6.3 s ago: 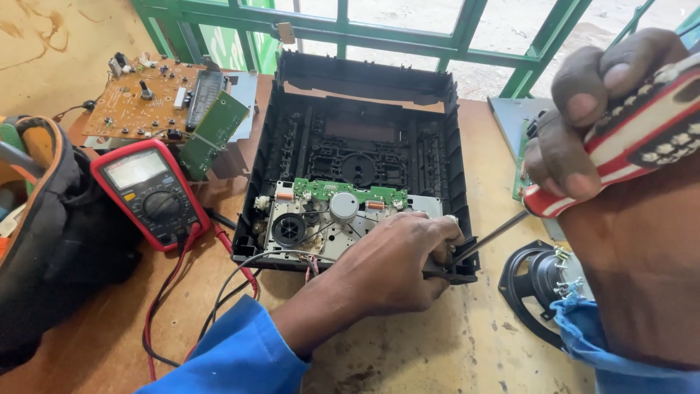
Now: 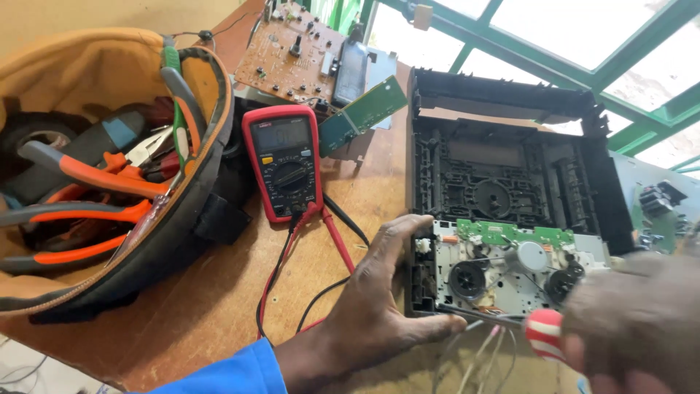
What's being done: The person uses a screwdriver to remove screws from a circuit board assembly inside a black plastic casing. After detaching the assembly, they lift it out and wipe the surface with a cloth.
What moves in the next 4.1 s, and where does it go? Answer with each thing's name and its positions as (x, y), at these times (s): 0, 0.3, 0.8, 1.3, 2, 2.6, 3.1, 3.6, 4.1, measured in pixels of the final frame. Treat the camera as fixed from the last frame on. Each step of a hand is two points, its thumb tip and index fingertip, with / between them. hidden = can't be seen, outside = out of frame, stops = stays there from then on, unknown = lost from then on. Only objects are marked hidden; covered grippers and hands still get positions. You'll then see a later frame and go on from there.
screwdriver with stars-and-stripes handle: (545, 332) (654, 335) (614, 338) (563, 296) (574, 300) (552, 329) outside hidden hidden
left hand: (461, 326)/(432, 221) (463, 321)/(432, 217) (458, 319)/(431, 215) (452, 326)/(422, 295) (454, 326)/(428, 278) (452, 330)/(421, 275) (449, 336)/(428, 274) (452, 330)/(430, 274) (452, 329)/(429, 275)
right hand: (589, 355)/(561, 340) outside outside (629, 245)/(695, 196) (666, 327)/(584, 275) (699, 354)/(671, 256) unknown

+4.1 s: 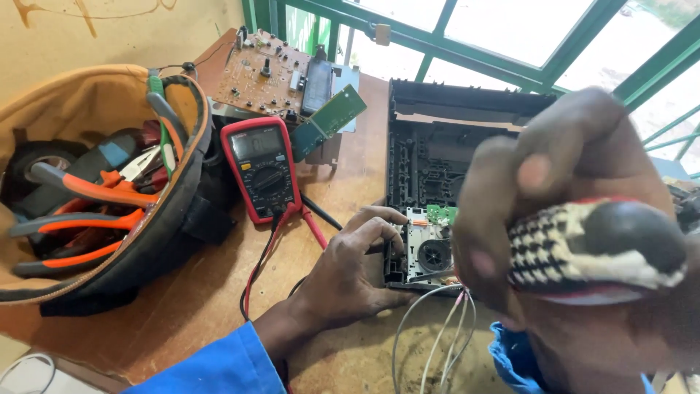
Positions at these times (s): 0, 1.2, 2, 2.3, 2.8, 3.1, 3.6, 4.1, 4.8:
screwdriver with stars-and-stripes handle: (536, 254) (525, 233) (520, 222) (551, 222) (504, 218) (512, 218) (508, 234) (508, 223) (554, 200)
black plastic casing with cassette mechanism: (446, 186) (440, 189) (450, 188) (472, 191) (449, 188) (451, 188) (457, 189) (441, 194) (441, 194)
left hand: (421, 302)/(398, 256) (422, 303)/(402, 255) (421, 299)/(402, 255) (424, 298)/(403, 253) (421, 297)/(401, 251) (420, 295)/(402, 250) (419, 293)/(400, 250) (415, 266)/(415, 232) (459, 269)/(445, 250)
right hand: (583, 232)/(524, 221) (659, 211)/(558, 157) outside/(577, 188) outside/(617, 146) (633, 185)/(568, 129) (615, 189)/(606, 153) (643, 165)/(562, 167) (653, 247)/(572, 134) unknown

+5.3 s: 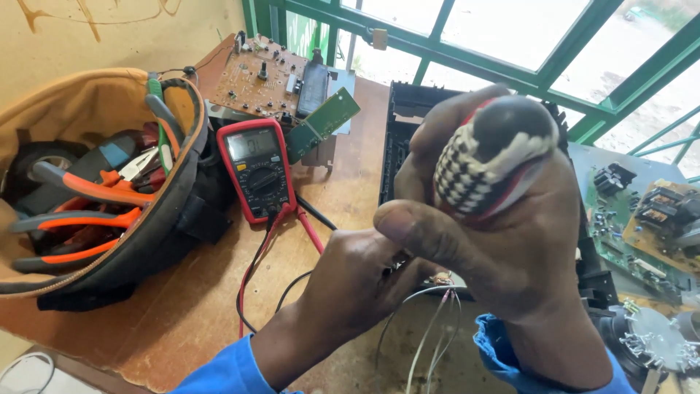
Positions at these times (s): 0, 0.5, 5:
black plastic casing with cassette mechanism: (402, 148) (402, 148) (473, 131)
left hand: (432, 267)/(406, 261) (417, 274)/(408, 263) (452, 244)/(463, 200)
right hand: (384, 218)/(421, 144) (371, 220)/(406, 176) unknown

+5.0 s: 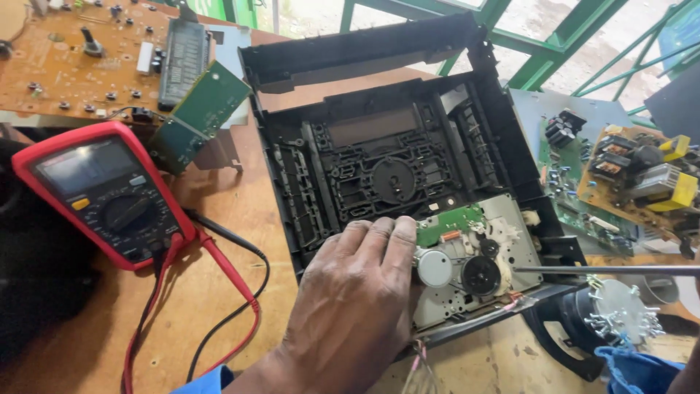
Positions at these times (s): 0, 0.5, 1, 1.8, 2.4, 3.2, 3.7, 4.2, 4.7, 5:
screwdriver with stars-and-stripes handle: hidden (603, 315) (571, 325) (656, 380) outside hidden hidden hidden hidden hidden
black plastic casing with cassette mechanism: (399, 184) (399, 190) (401, 193) (399, 196) (408, 201) (418, 198) stops
left hand: (401, 271)/(409, 213) (479, 354)/(419, 211) (474, 379)/(418, 201) (471, 366)/(417, 203) (455, 370)/(427, 212) (455, 380)/(455, 209) (530, 373)/(538, 351) (533, 358)/(523, 353) (509, 358)/(543, 345) (552, 383)/(514, 349)

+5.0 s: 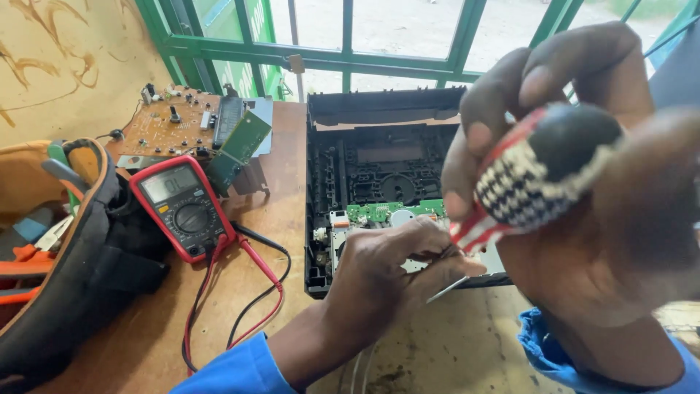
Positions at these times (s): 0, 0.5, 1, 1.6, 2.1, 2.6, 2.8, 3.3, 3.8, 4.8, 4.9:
screwdriver with stars-and-stripes handle: (509, 197) (516, 201) (500, 155) (523, 151) (527, 159) (573, 189) (655, 175) outside (698, 235) (492, 146) (491, 152)
black plastic casing with cassette mechanism: (398, 188) (398, 188) (398, 188) (398, 188) (398, 188) (398, 188) (398, 188) (398, 188) (398, 188) (410, 197) (411, 197)
left hand: (477, 271)/(449, 254) (474, 273)/(455, 247) (464, 266)/(439, 245) (456, 255)/(445, 265) (457, 256)/(453, 255) (464, 270)/(459, 232) (474, 272)/(476, 257) (583, 261)/(604, 288) (514, 244)/(523, 222) (407, 293)/(415, 225) (409, 294)/(414, 224)

